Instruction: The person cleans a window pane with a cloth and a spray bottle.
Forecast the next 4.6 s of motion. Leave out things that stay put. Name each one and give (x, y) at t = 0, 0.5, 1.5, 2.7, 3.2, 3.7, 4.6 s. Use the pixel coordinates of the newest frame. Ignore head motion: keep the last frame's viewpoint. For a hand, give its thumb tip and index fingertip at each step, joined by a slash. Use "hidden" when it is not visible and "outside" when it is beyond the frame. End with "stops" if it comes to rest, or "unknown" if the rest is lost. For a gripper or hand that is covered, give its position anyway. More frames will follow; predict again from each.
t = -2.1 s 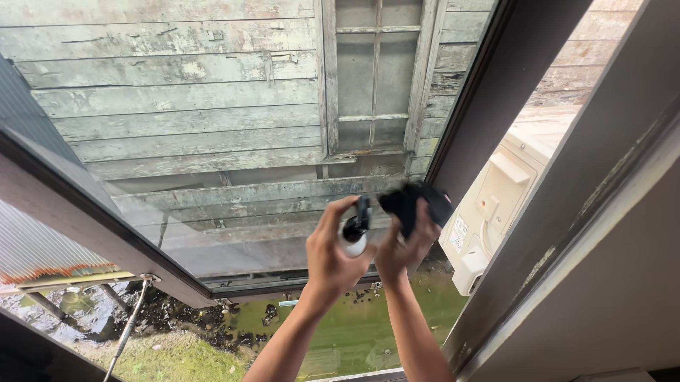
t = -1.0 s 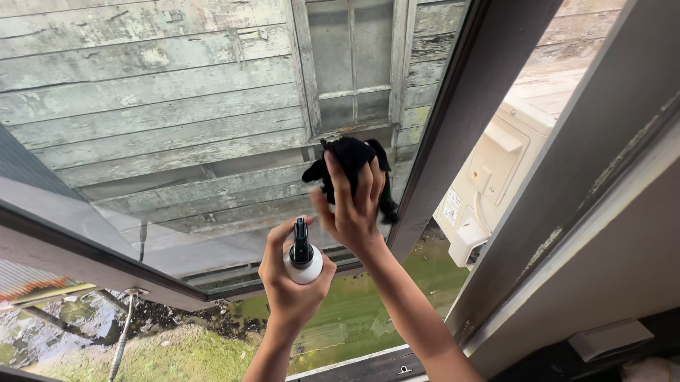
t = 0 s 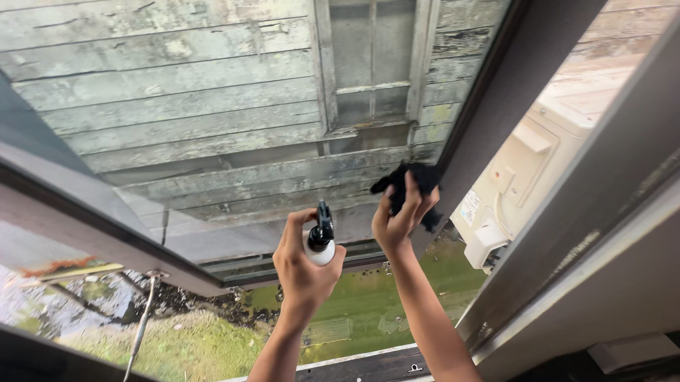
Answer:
white spray bottle with black nozzle: (320, 242) (293, 264) (323, 262) (254, 270) (238, 288) (218, 312) (189, 346)
black cleaning cloth: (410, 188) (366, 184) (417, 185) (347, 211) (279, 212) (243, 213) (248, 227)
left hand: (335, 242)/(314, 212) (317, 257)/(288, 227) (346, 255)/(321, 227) (274, 259)/(241, 236) (263, 275)/(222, 253) (244, 295)/(199, 278) (215, 322)/(166, 316)
right hand: (392, 187)/(409, 173) (346, 185)/(341, 171) (397, 180)/(420, 162) (328, 211)/(336, 194) (261, 216)/(251, 210) (226, 220)/(210, 215) (230, 234)/(221, 230)

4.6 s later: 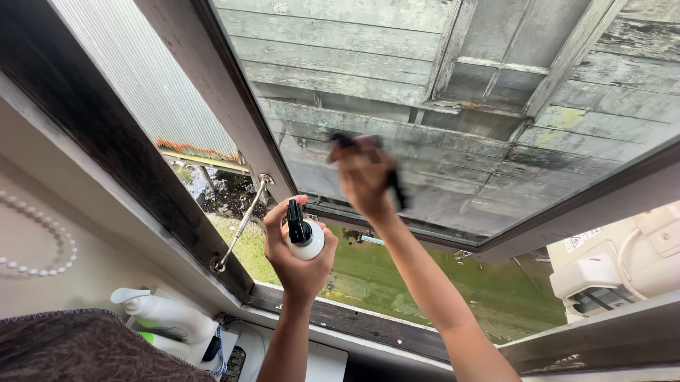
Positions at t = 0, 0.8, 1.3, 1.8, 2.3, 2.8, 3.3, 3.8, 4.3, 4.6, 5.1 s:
white spray bottle with black nozzle: (304, 237) (327, 211) (307, 215) (287, 235) (269, 244) (262, 244) (266, 245) (274, 249) (285, 265) (299, 265) (319, 271)
black cleaning cloth: (368, 162) (374, 176) (351, 132) (319, 148) (307, 142) (307, 133) (311, 113) (393, 157) (373, 220) (407, 183) (362, 210)
left hand: (327, 228)/(297, 203) (341, 210)/(322, 178) (323, 212)/(300, 179) (305, 232)/(283, 202) (290, 238)/(262, 212) (281, 236)/(251, 212) (287, 239)/(261, 215) (291, 244)/(267, 220) (302, 259)/(281, 235) (318, 260)/(297, 236) (334, 266)/(316, 243)
right hand: (347, 162)/(347, 154) (356, 172)/(346, 167) (325, 137)/(315, 131) (297, 143)/(284, 139) (287, 141)/(271, 132) (285, 129)/(260, 118) (283, 119)/(262, 104) (364, 156)/(367, 146) (362, 221)/(351, 213) (381, 187)/(379, 178) (352, 217)/(345, 210)

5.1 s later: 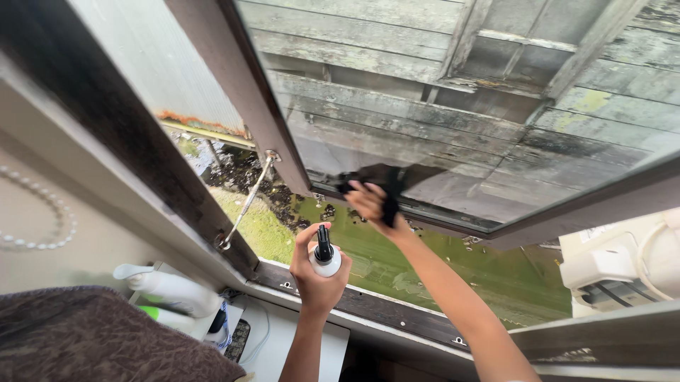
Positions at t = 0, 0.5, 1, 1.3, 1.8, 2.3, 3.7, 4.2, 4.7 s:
white spray bottle with black nozzle: (325, 257) (367, 249) (417, 244) (480, 239) (578, 199) (534, 208) (457, 209) (439, 203) (421, 183)
black cleaning cloth: (371, 194) (438, 150) (519, 205) (548, 213) (595, 186) (673, 142) (560, 136) (548, 103) (461, 186)
left hand: (341, 251)/(323, 228) (386, 240)/(366, 218) (433, 239)/(426, 212) (489, 244)/(500, 204) (602, 215)/(638, 167) (542, 211)/(566, 158) (471, 212)/(471, 165) (452, 203)/(449, 161) (432, 188)/(431, 149)
right hand: (361, 201)/(353, 194) (407, 152)/(408, 136) (492, 199)/(527, 202) (521, 206)/(562, 215) (531, 212)/(549, 212) (621, 151)/(648, 127) (517, 138)/(523, 122) (496, 120)/(499, 101) (429, 179)/(428, 175)

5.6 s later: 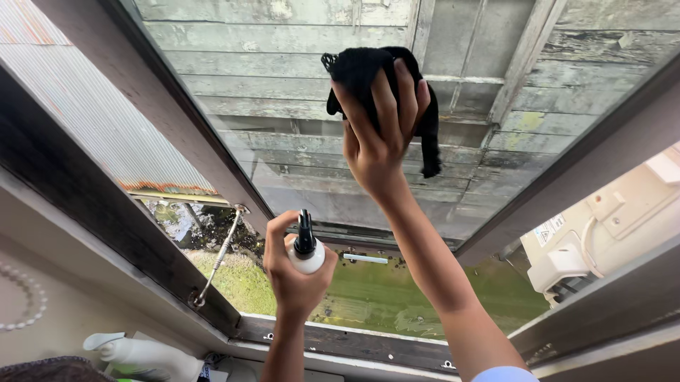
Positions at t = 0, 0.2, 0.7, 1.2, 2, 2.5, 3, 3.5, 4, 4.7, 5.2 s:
white spray bottle with black nozzle: (306, 250) (304, 260) (295, 263) (281, 238) (256, 261) (225, 218) (234, 252) (244, 272) (299, 297) (379, 308) (392, 314)
black cleaning cloth: (380, 93) (356, 168) (343, 118) (333, 159) (264, 99) (292, 192) (257, 180) (266, 189) (327, 247) (397, 281) (400, 285)
left hand: (323, 246)/(298, 218) (322, 255)/(296, 227) (314, 256)/(288, 228) (300, 233)/(268, 206) (276, 253)/(237, 231) (244, 210)/(204, 189) (254, 245)/(215, 225) (263, 264)/(227, 244) (314, 290)/(283, 249) (392, 312)/(385, 269) (405, 315)/(381, 273)
right hand: (350, 115)/(339, 100) (328, 173)/(319, 162) (320, 141)/(304, 127) (307, 164)/(293, 153) (242, 119)/(217, 109) (269, 198)/(256, 193) (239, 185)/(221, 180) (255, 194)/(232, 188) (328, 254)/(331, 237) (401, 287)/(404, 276) (404, 321)/(415, 294)

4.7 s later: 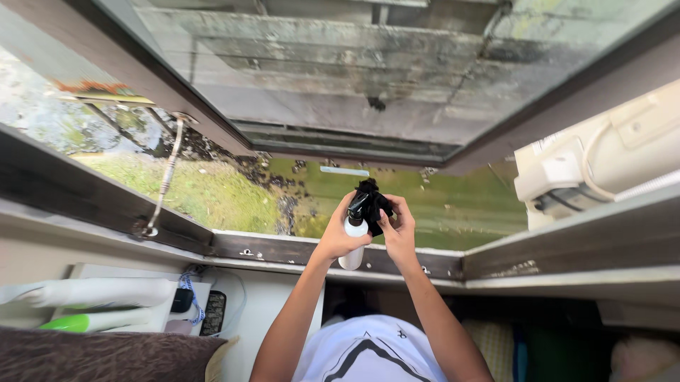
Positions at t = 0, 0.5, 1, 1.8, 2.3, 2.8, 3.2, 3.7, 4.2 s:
white spray bottle with black nozzle: (355, 232) (369, 236) (381, 247) (345, 197) (328, 171) (328, 170) (336, 171) (358, 172) (365, 179)
black cleaning cloth: (375, 205) (378, 208) (354, 203) (243, 132) (248, 125) (261, 131) (267, 103) (291, 130) (302, 144)
left hand: (369, 236)/(362, 192) (382, 237)/(358, 196) (347, 206)/(350, 196) (250, 130)/(230, 128) (261, 135)/(239, 120) (279, 145)/(263, 126) (283, 114)/(270, 103) (307, 138)/(299, 124) (316, 155)/(309, 136)
right hand: (379, 211)/(382, 198) (380, 242)/(393, 216) (369, 259)/(384, 221) (327, 204)/(339, 177) (309, 179)/(320, 158) (309, 170)/(320, 153) (317, 173)/(331, 148) (342, 169)/(351, 149) (349, 179)/(354, 165)

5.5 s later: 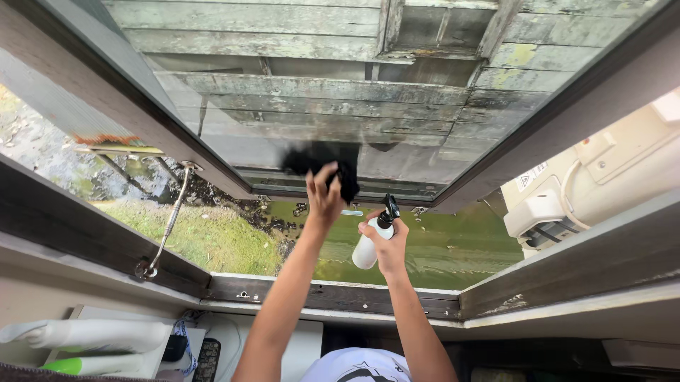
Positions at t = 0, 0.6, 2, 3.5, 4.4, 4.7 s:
white spray bottle with black nozzle: (374, 237) (394, 239) (445, 245) (425, 240) (384, 250) (368, 240)
black cleaning cloth: (325, 174) (360, 172) (429, 189) (387, 178) (335, 157) (312, 161)
left hand: (341, 179)/(340, 173) (369, 185)/(378, 170) (423, 208)/(439, 200) (395, 190)/(412, 179) (353, 159)/(350, 152) (341, 160)/(326, 154)
right hand: (362, 226)/(369, 219) (387, 228)/(394, 221) (455, 225)/(459, 220) (422, 225)/(441, 207) (384, 231)/(399, 214) (363, 223)/(377, 205)

